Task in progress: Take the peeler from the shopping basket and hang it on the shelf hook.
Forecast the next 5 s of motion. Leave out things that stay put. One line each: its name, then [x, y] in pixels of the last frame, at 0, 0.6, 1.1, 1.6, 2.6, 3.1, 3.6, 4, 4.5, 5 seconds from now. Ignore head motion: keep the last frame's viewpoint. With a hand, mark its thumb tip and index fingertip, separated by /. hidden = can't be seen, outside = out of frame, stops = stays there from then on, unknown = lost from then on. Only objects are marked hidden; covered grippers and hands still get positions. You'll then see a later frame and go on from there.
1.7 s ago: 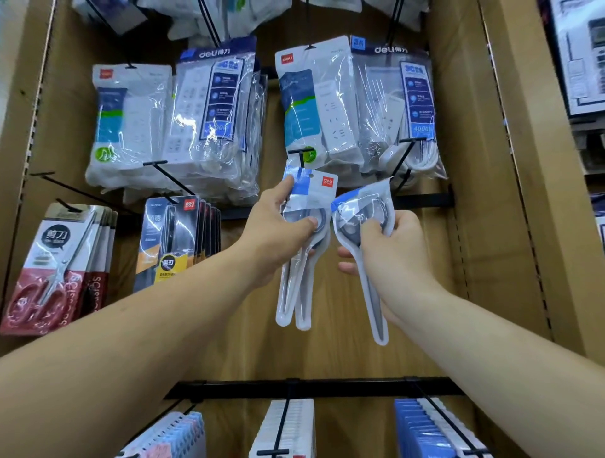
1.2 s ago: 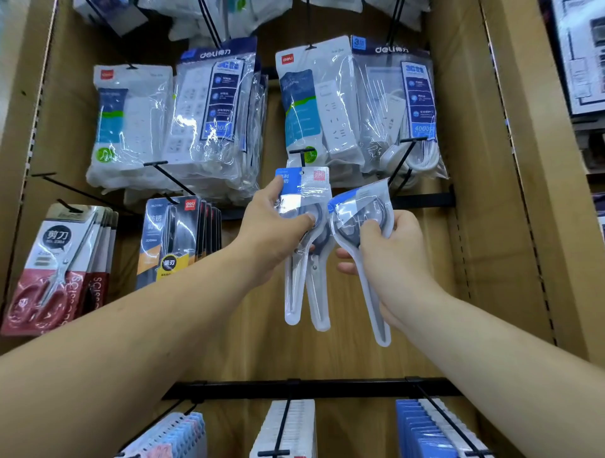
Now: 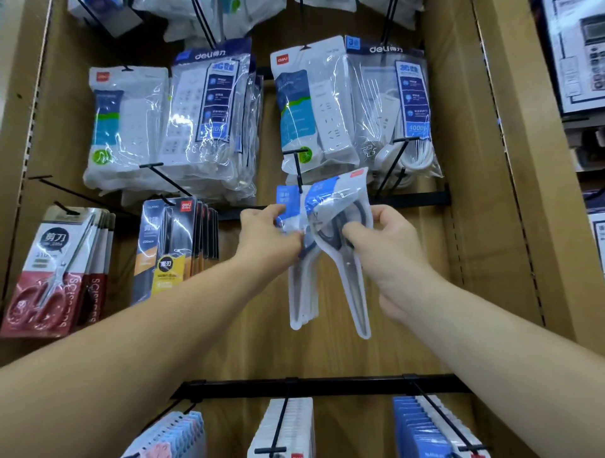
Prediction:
packaged grey scissors: [342, 241] [295, 234] [292, 241] [297, 238] [296, 250] [269, 339] hidden hidden hidden hidden
left hand: [306, 224]/[290, 204] [294, 232]/[295, 224] [289, 237]/[288, 228] [291, 236]/[289, 234] [294, 257]/[293, 267] outside unknown
right hand: [348, 229]/[347, 218] [304, 182]/[303, 178] [303, 183]/[305, 176] [300, 178]/[314, 172] [302, 258]/[311, 232] outside unknown

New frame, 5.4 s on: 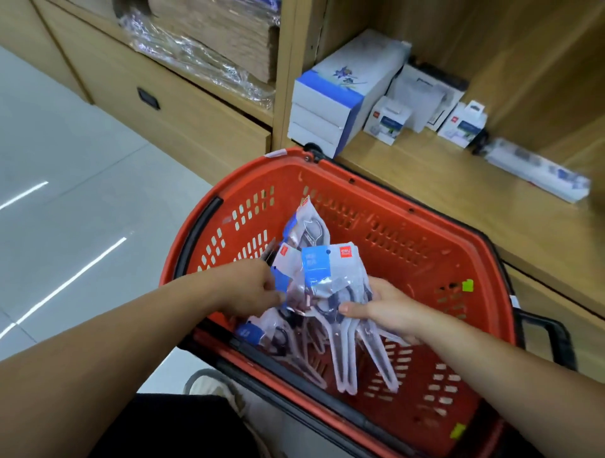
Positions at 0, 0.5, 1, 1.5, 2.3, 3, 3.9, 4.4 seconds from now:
bunch of packaged scissors: [338, 302] [386, 270] [378, 281] [371, 274] [355, 284] [356, 276] [326, 278] [365, 272]
left hand: [286, 294]/[259, 307] [385, 254]/[391, 258] [374, 252]/[367, 245] [377, 267]/[366, 238] [355, 262]/[353, 248] [359, 295]/[351, 278] [332, 266]/[327, 254] [353, 245]/[352, 239]
right hand: [343, 313]/[334, 294] [374, 279]/[363, 249] [388, 246]/[360, 249] [391, 237]/[357, 243] [385, 273]/[393, 257] [372, 278]/[364, 268] [417, 275]/[417, 246] [395, 285]/[424, 208]

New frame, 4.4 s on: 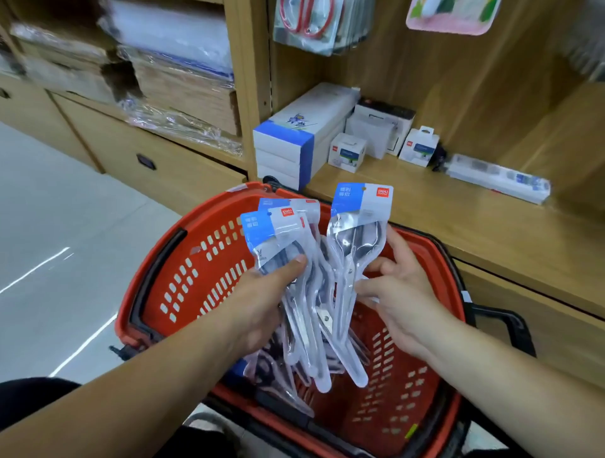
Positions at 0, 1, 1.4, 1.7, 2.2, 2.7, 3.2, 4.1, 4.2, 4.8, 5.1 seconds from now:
bunch of packaged scissors: [312, 283] [363, 243] [505, 194] outside outside hidden hidden hidden hidden hidden hidden
packaged grey scissors: [288, 279] [338, 226] [479, 172] outside outside hidden hidden hidden hidden hidden hidden
left hand: [306, 262]/[309, 257] [358, 209]/[372, 199] [526, 160]/[530, 144] outside outside unknown
right hand: [350, 296]/[367, 221] [364, 220]/[377, 194] [482, 210]/[530, 142] outside outside unknown

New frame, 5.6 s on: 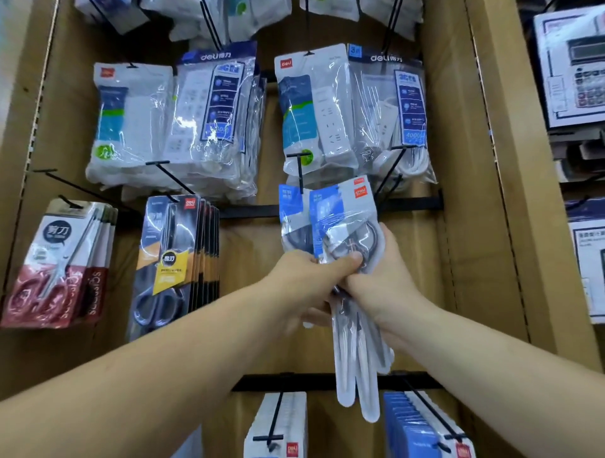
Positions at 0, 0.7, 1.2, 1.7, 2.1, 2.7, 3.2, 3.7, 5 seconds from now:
bunch of packaged scissors: [354, 274] [358, 273] [369, 270] [357, 239] [354, 236] [373, 254] [373, 262] [386, 255] [393, 244]
packaged grey scissors: hidden [319, 282] [321, 256] [312, 233] [308, 234] [309, 241] [305, 246] [299, 235] hidden
packaged grey scissors: hidden hidden hidden hidden hidden hidden hidden [349, 291] [301, 247]
left hand: [361, 255]/[352, 276] [307, 268]/[325, 277] [312, 243]/[317, 245] [305, 212]/[310, 176] [308, 205]/[304, 167] [309, 218]/[299, 174] [318, 226]/[303, 221] [342, 258]/[344, 264] [292, 224]/[289, 194]
right hand: [331, 273]/[349, 224] [337, 250]/[369, 220] [349, 248]/[372, 224] [339, 215]/[366, 184] [336, 212]/[361, 185] [360, 231]/[384, 201] [355, 239]/[384, 210] [370, 247]/[396, 221] [372, 239]/[399, 213]

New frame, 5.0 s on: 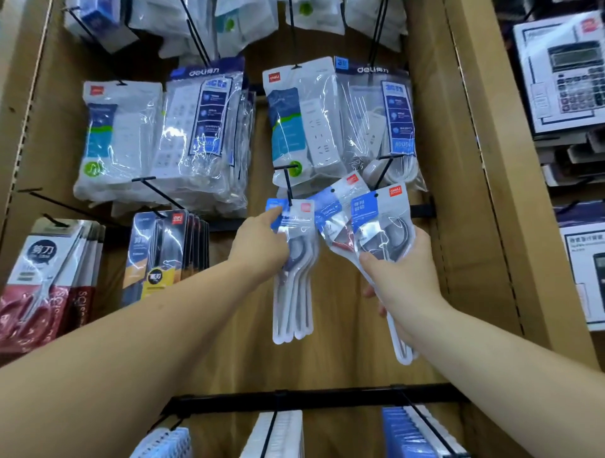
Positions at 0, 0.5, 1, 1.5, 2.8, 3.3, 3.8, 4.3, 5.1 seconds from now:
bunch of packaged scissors: [383, 255] [404, 284] [468, 254] [476, 232] [350, 259] [340, 287] [324, 261] [335, 271] [292, 254]
packaged pink scissors: [342, 227] [338, 267] [378, 268] [396, 257] [393, 248] stops
packaged grey scissors: hidden hidden hidden hidden [291, 268] [270, 289] [286, 249] [293, 254] hidden
left hand: [281, 236]/[278, 206] [328, 246]/[327, 256] [377, 250]/[356, 181] [398, 246]/[379, 186] [282, 246]/[272, 218] [258, 260]/[259, 222] [279, 226]/[274, 186] [282, 229]/[276, 189] [286, 227]/[284, 188]
right hand: [361, 250]/[388, 222] [377, 272]/[394, 249] [441, 245]/[465, 220] [444, 232]/[468, 204] [343, 258]/[344, 246] [339, 268]/[348, 237] [325, 229]/[335, 211] [336, 239]/[340, 220] [293, 222]/[317, 176]

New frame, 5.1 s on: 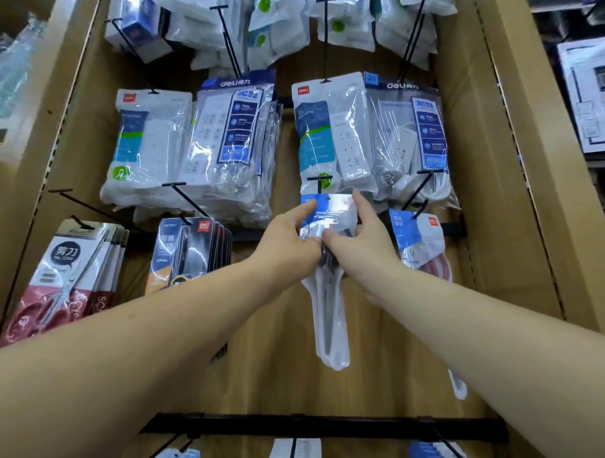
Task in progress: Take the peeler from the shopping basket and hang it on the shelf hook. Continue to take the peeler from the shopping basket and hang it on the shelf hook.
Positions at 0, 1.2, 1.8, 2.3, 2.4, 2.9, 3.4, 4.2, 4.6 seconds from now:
bunch of packaged scissors: [328, 269] [314, 282] hidden hidden hidden hidden hidden hidden hidden
left hand: [318, 240]/[317, 200] [278, 426]/[281, 391] unknown
right hand: [326, 235]/[352, 189] [288, 414]/[306, 425] unknown

